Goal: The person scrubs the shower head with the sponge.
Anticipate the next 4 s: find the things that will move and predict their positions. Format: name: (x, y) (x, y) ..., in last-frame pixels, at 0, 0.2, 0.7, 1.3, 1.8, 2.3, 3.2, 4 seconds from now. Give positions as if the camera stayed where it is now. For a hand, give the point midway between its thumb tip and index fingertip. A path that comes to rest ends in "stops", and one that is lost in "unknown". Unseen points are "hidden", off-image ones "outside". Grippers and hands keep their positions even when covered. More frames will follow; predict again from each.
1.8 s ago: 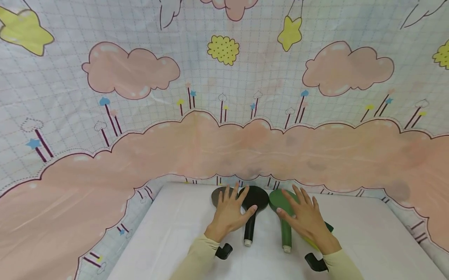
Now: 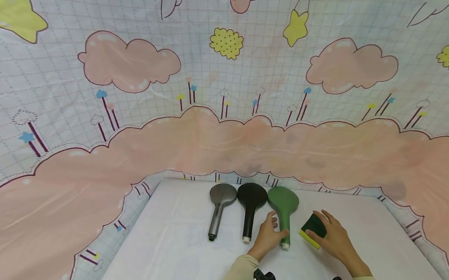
green shower head: (284, 209) (284, 209) (285, 210) (286, 211) (288, 210) (289, 204) (291, 198) (283, 196)
left hand: (278, 220) (281, 222) (281, 224) (283, 226) (284, 224) (284, 223) (282, 223) (267, 220)
right hand: (305, 222) (306, 222) (308, 223) (309, 224) (309, 224) (306, 227) (305, 231) (304, 230)

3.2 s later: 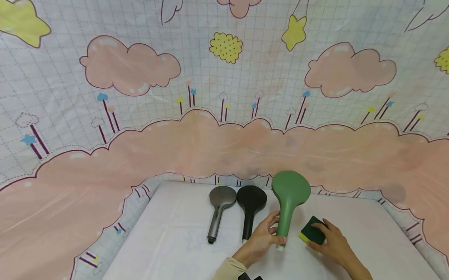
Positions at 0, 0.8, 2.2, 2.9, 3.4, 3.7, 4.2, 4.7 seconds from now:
green shower head: (288, 201) (280, 198) (258, 192) (251, 191) (251, 190) (251, 190) (254, 193) (257, 194)
green and yellow sponge: (314, 233) (313, 233) (306, 204) (282, 200) (268, 202) (268, 203) (270, 202) (278, 199)
left hand: (281, 225) (266, 223) (246, 214) (238, 213) (238, 212) (239, 212) (241, 215) (242, 216)
right hand: (304, 234) (303, 233) (297, 204) (272, 204) (258, 206) (258, 208) (261, 208) (269, 203)

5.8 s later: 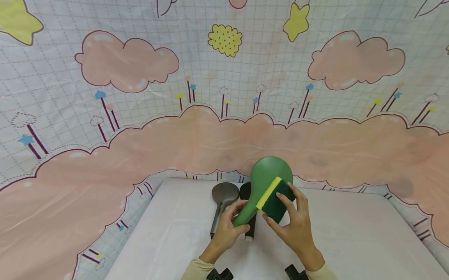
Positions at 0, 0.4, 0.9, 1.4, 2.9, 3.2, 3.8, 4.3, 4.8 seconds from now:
green shower head: (260, 191) (262, 192) (262, 192) (261, 194) (263, 198) (267, 201) (268, 203) (265, 204) (269, 205)
green and yellow sponge: (275, 199) (290, 194) (285, 196) (281, 199) (287, 195) (296, 192) (295, 193) (284, 197) (294, 194)
left hand: (245, 213) (246, 213) (245, 211) (246, 212) (245, 217) (246, 220) (248, 222) stops
right hand: (267, 204) (281, 197) (277, 200) (273, 203) (279, 199) (289, 197) (288, 197) (276, 202) (286, 197)

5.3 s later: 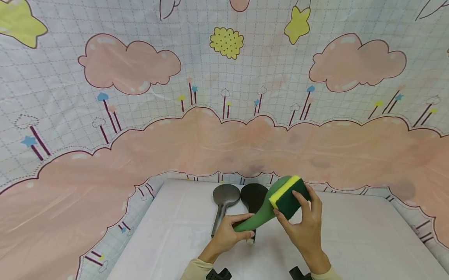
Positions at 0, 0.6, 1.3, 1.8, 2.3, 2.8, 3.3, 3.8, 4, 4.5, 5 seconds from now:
green shower head: (268, 207) (263, 200) (263, 198) (259, 195) (259, 193) (258, 192) (255, 192) (254, 192) (254, 191) (258, 193) (259, 194)
green and yellow sponge: (289, 198) (279, 201) (286, 197) (274, 204) (283, 200) (289, 198) (275, 203) (268, 207) (269, 207) (279, 202) (276, 204)
left hand: (250, 224) (248, 219) (246, 216) (244, 213) (242, 211) (239, 209) (238, 206) (239, 208) (241, 210) (243, 214) (244, 215)
right hand: (280, 201) (270, 206) (278, 202) (265, 208) (274, 204) (280, 201) (266, 208) (259, 213) (259, 213) (269, 206) (267, 208)

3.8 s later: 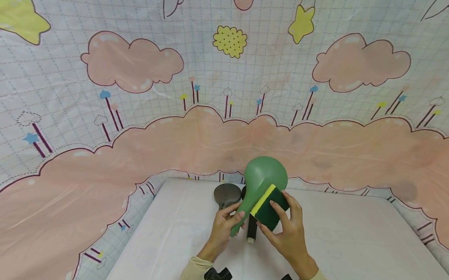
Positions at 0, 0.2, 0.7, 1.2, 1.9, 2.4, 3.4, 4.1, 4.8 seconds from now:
green and yellow sponge: (270, 207) (270, 207) (280, 202) (278, 203) (279, 202) (287, 199) (291, 196) (289, 197) (287, 190)
left hand: (241, 207) (242, 210) (245, 214) (246, 215) (246, 214) (245, 212) (241, 208) (237, 208) (237, 204)
right hand: (260, 213) (261, 212) (271, 206) (268, 208) (270, 207) (279, 203) (282, 201) (280, 202) (280, 195)

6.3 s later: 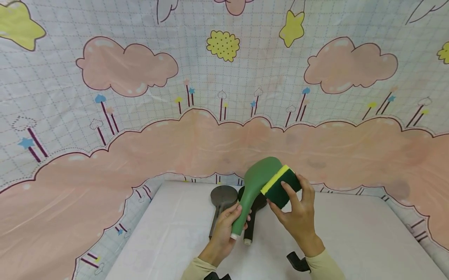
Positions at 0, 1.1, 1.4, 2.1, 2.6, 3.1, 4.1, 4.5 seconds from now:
green and yellow sponge: (281, 187) (267, 198) (264, 203) (261, 209) (259, 211) (255, 215) (257, 212) (261, 209)
right hand: (271, 192) (258, 204) (255, 209) (252, 216) (250, 217) (246, 222) (249, 219) (251, 217)

